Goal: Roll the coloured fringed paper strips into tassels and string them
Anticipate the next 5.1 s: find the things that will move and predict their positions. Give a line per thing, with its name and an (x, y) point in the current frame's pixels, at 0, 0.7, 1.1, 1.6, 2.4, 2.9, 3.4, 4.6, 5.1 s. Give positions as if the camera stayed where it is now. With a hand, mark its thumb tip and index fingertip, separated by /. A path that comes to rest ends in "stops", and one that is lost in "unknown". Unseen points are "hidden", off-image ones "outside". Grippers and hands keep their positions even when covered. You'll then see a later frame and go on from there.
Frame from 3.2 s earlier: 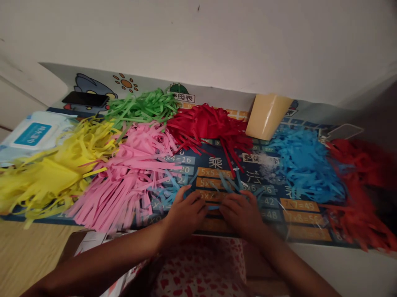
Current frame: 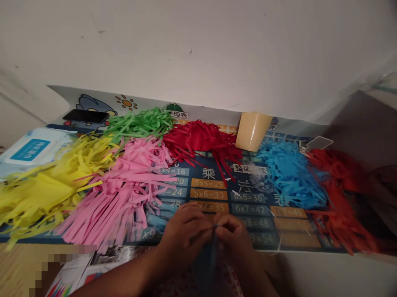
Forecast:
blue fringed paper strip: (213, 235) (203, 237) (187, 222) (201, 216) (208, 224) (212, 228) (219, 232) (211, 233) hidden
white string: (281, 233) (281, 233) (281, 233) (281, 233) (281, 233) (281, 233) (281, 233) hidden (267, 233)
left hand: (211, 229)/(214, 230) (208, 228)/(205, 234) (196, 204)/(194, 207) (200, 212)/(203, 215) (208, 224)/(206, 223) (208, 228)/(211, 228) (216, 234)/(215, 237) (213, 235)/(206, 229) (208, 272)/(213, 279)
right hand: (215, 230)/(217, 229) (216, 173)/(213, 171) (207, 186)/(204, 187) (205, 214)/(204, 210) (211, 223)/(210, 221) (217, 227)/(215, 226) (237, 228)/(234, 221) (213, 234)/(214, 217) unknown

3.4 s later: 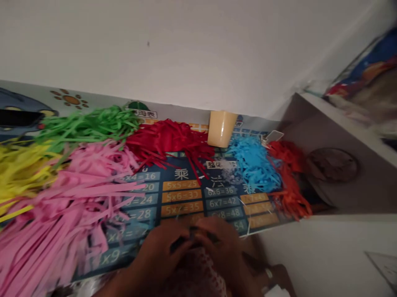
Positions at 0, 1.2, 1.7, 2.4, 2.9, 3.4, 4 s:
blue fringed paper strip: (192, 236) (184, 239) hidden hidden hidden hidden hidden
white string: (249, 221) hidden (241, 222) (270, 191) stops
left hand: (189, 239)/(189, 242) (186, 241)/(179, 236) (185, 281)/(190, 286) (169, 151)/(169, 153) (162, 152)/(161, 152) (160, 150)/(162, 148) (159, 146)/(160, 148)
right hand: (210, 227)/(207, 221) (186, 240)/(188, 221) unknown

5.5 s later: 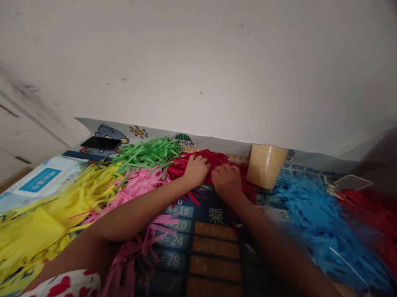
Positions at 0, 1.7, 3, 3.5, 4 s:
red fringed paper strip: (211, 172) (221, 290) (211, 264) (213, 262) (211, 260)
left hand: (208, 169)/(210, 168) outside/(217, 289) (195, 251)/(190, 253) (201, 279)/(202, 265) (197, 265)/(202, 262)
right hand: (210, 176)/(210, 176) outside (227, 258)/(228, 263) outside/(217, 272) (225, 273)/(221, 263)

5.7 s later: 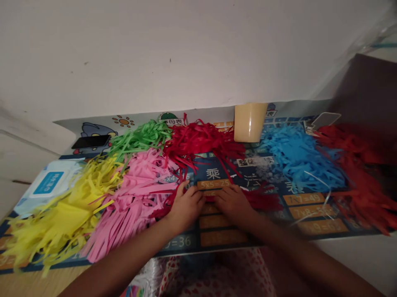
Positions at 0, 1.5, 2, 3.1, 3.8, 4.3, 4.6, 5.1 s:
red fringed paper strip: (210, 198) (212, 196) (212, 198) (214, 196) (218, 235) (208, 229) (198, 223) (212, 222)
right hand: (218, 202)/(217, 201) (219, 193)/(222, 195) (223, 198)/(224, 201) (219, 197)/(220, 201) (218, 231)/(222, 228) (226, 185)/(224, 188) (231, 171)/(229, 172) (218, 215)/(217, 213)

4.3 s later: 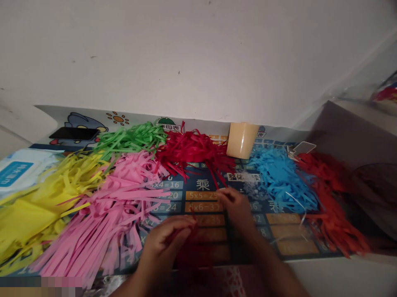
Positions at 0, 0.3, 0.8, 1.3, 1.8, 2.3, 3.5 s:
red fringed paper strip: (194, 243) (184, 236) (198, 236) (201, 241) (202, 241) (205, 245) (201, 253)
white string: (301, 223) (301, 223) (301, 223) (301, 223) (301, 223) (301, 223) (241, 225)
left hand: (189, 230)/(195, 231) (190, 219)/(189, 224) (196, 230)/(199, 230) (201, 238)/(202, 229) (199, 238)/(202, 233) (202, 244)/(208, 246) (208, 231)/(203, 228)
right hand: (215, 198)/(213, 201) (221, 184)/(219, 185) (204, 229)/(204, 226) (203, 234)/(203, 229) (206, 236)/(205, 236) (211, 239)/(208, 242) (236, 233)/(236, 243)

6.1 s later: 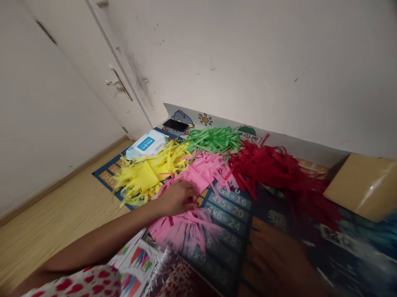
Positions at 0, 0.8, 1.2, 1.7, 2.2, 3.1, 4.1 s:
pink fringed paper strip: (194, 190) (189, 192) (189, 188) (191, 188) (191, 188) (191, 188) (185, 177)
left hand: (200, 204)/(197, 202) (194, 197)/(191, 196) (198, 195)/(193, 192) (196, 189)/(195, 191) (192, 188)/(193, 190) (200, 188)/(196, 188) (184, 166)/(184, 167)
right hand: (257, 253)/(249, 246) (193, 217)/(194, 203) (187, 231)/(191, 219) (188, 228)/(190, 217) (197, 212)/(202, 211) (200, 206)/(200, 206) (193, 210)/(199, 192)

